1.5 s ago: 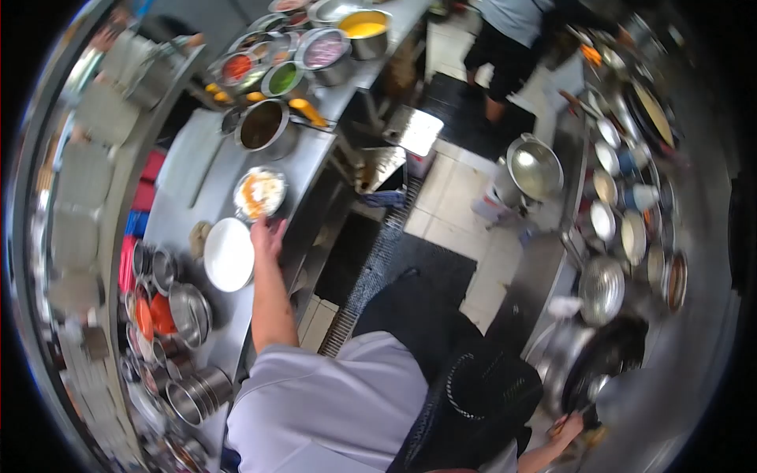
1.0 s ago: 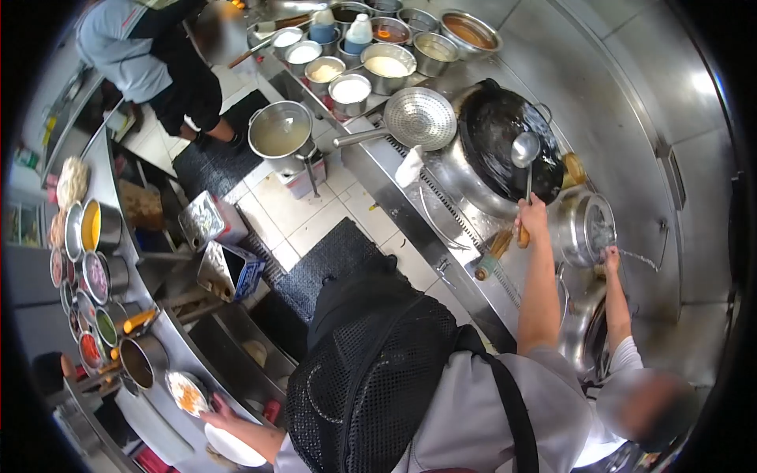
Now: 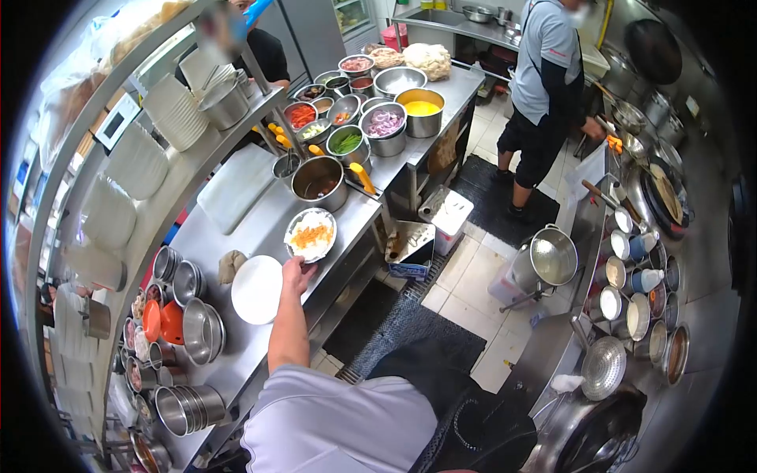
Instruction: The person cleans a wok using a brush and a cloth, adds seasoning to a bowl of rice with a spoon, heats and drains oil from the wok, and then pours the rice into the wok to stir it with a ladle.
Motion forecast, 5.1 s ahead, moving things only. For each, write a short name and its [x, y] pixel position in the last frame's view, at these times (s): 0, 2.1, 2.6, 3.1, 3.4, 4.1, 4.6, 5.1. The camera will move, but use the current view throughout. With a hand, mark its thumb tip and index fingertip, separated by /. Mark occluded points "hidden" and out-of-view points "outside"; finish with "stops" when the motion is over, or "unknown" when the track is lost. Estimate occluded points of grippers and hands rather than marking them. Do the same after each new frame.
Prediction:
small steel bowl: [311, 235] [375, 254] [466, 285] [490, 317] [511, 331] [594, 385] [624, 425] [622, 435]
long steel ladle: [597, 458] [599, 460] [599, 460] [595, 458] [596, 460] outside [608, 469] [610, 468]
left hand: [301, 255]/[303, 251] [364, 273]/[363, 262] [443, 296]/[449, 287] [467, 322]/[475, 314] [490, 334]/[497, 325] [578, 383]/[585, 377] [611, 423]/[616, 418] [612, 432]/[616, 428]

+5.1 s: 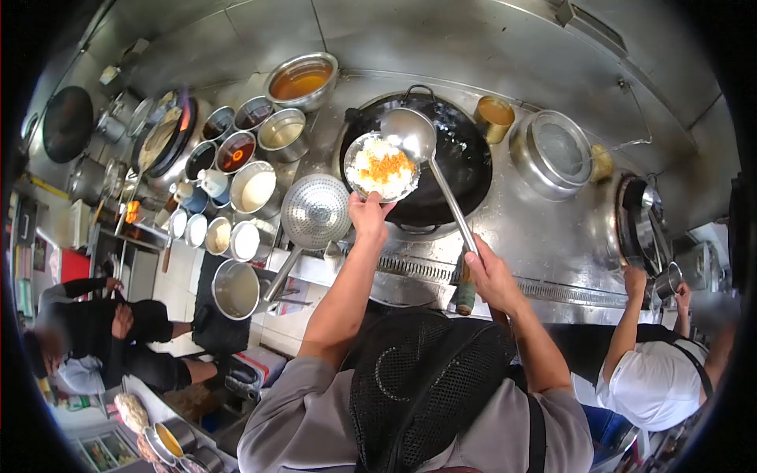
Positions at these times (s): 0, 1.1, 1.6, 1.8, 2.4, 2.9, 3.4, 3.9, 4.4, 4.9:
small steel bowl: [381, 168] [388, 166] [392, 164] [391, 159] [385, 144] [419, 149] [390, 114] [367, 59] [385, 127] [220, 325]
long steel ladle: [432, 163] [416, 186] [412, 181] [433, 164] [460, 177] [482, 191] [443, 168] [430, 184] [450, 148] [434, 169]
left hand: [378, 189]/[373, 182] [393, 181]/[389, 171] [392, 179]/[392, 170] [387, 178]/[388, 168] [379, 165]/[377, 159] [400, 169]/[406, 166] [367, 127]/[367, 113] [338, 85]/[337, 75] [348, 146]/[345, 137] [233, 329]/[222, 325]
right hand: [470, 253]/[471, 233] [419, 262]/[421, 257] [442, 235]/[428, 234] [464, 228]/[448, 222] [484, 242]/[473, 233] [500, 262]/[490, 251] [468, 229]/[475, 208] [471, 237]/[467, 208] [489, 222]/[490, 194] [467, 221]/[466, 198]

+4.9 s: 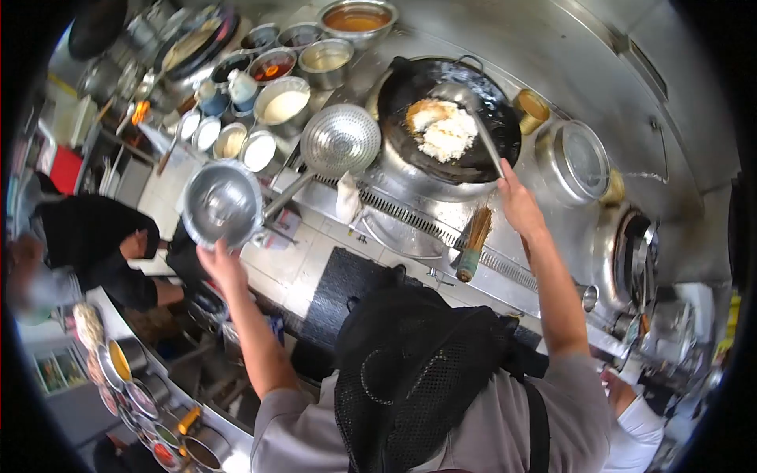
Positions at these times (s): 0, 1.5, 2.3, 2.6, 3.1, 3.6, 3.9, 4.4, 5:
small steel bowl: [222, 206] [247, 466] [247, 466] hidden hidden hidden hidden hidden hidden
long steel ladle: [479, 124] [479, 113] [478, 105] [473, 111] [496, 114] [466, 141] [469, 158] [473, 141] [493, 110]
white cloth: [348, 199] [348, 199] [363, 183] [391, 179] [419, 167] stops
left hand: [222, 236]/[210, 230] [278, 291]/[275, 291] [367, 180]/[352, 168] [377, 162]/[392, 163] [429, 165]/[426, 164] [423, 164]/[412, 161] stops
right hand: [498, 181]/[501, 161] [505, 178]/[506, 157] [511, 172]/[510, 155] [513, 169]/[514, 155] [511, 160]/[509, 156] [519, 184]/[517, 168] [520, 203]/[518, 188] [521, 195]/[519, 180] [508, 156]/[509, 148]

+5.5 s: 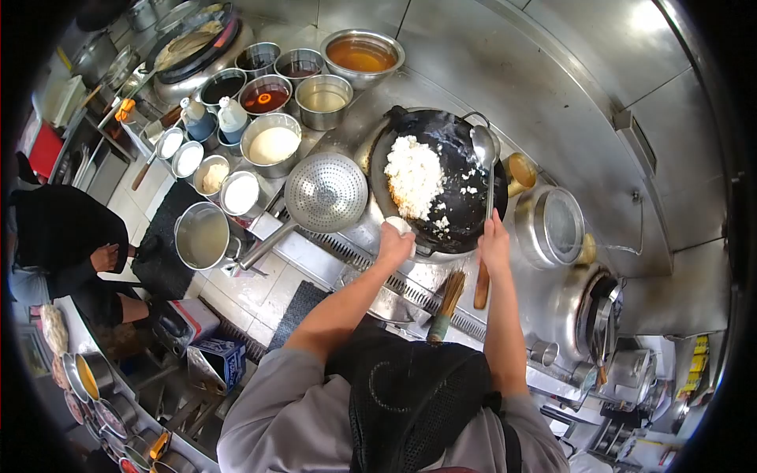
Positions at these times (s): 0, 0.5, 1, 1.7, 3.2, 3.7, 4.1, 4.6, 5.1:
long steel ladle: [491, 175] [436, 201] [438, 221] [443, 221] [445, 223] [458, 212] [459, 208] [463, 189] [442, 194]
right hand: [482, 219]/[487, 209] [458, 266]/[461, 246] [462, 277]/[463, 260] [462, 278]/[465, 260] [463, 283]/[467, 271] [471, 269]/[476, 250] [472, 271]/[477, 254] [469, 263]/[474, 246] [456, 256]/[462, 237]

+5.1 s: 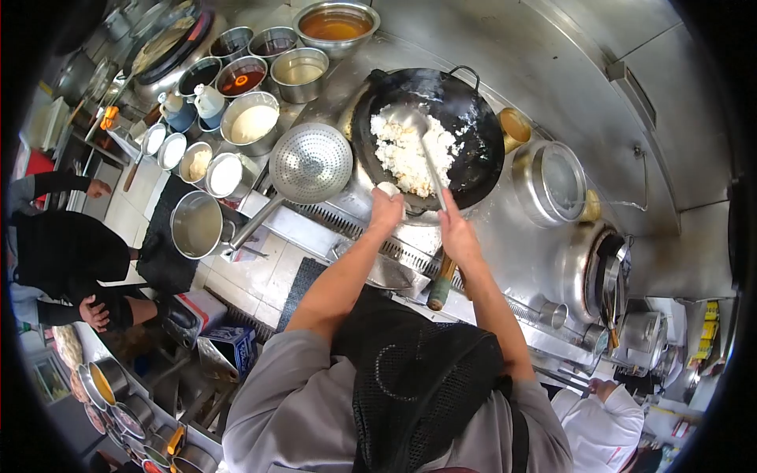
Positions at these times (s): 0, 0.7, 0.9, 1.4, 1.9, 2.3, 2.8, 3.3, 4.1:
long steel ladle: [426, 150] [436, 171] [477, 155] [425, 176] [489, 195] [484, 189] [491, 148] [474, 143] [452, 177]
white cloth: [389, 190] [389, 190] [388, 190] [389, 191] [389, 191] [391, 194] [389, 190] [347, 205] [307, 276]
left hand: [398, 192]/[383, 190] [397, 191]/[382, 188] [398, 190]/[382, 186] [398, 191]/[381, 188] [398, 191]/[387, 191] [398, 193]/[388, 192] [398, 189]/[381, 188] [347, 188]/[340, 194] [309, 267]/[304, 254]
right hand: [447, 213]/[452, 193] [469, 230]/[471, 209] [493, 222]/[494, 207] [468, 227]/[468, 206] [549, 257]/[545, 236] [540, 237]/[537, 218] [487, 199]/[487, 191] [478, 200]/[482, 183] [447, 258]/[454, 244]

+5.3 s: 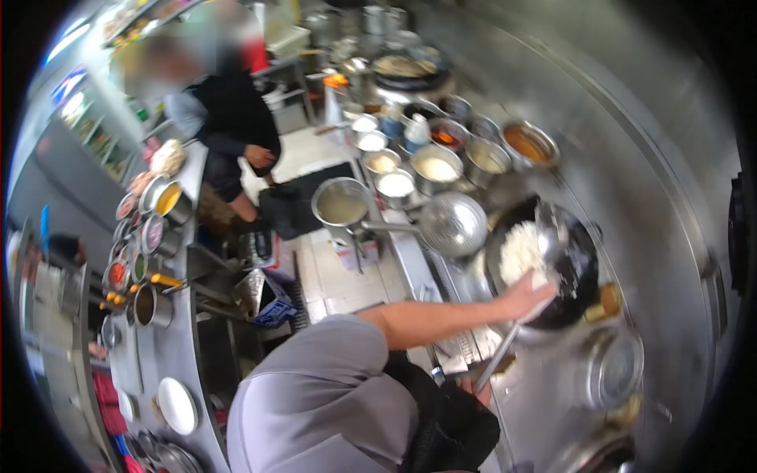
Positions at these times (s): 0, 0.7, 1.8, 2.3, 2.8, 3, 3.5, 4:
long steel ladle: [543, 272] [554, 255] [547, 262] [554, 249] [549, 252] [531, 271] [575, 280] [538, 293]
white cloth: [538, 293] [460, 285] [492, 280] stops
left hand: [551, 283]/[541, 270] [465, 263]/[469, 275] [498, 280]/[486, 276] stops
right hand: [467, 371]/[474, 365] [527, 324]/[542, 316] [512, 341]/[526, 332] [519, 327]/[534, 315] [521, 316]/[538, 305] [510, 332]/[527, 318] [544, 320]/[556, 317] [537, 381]/[549, 363]

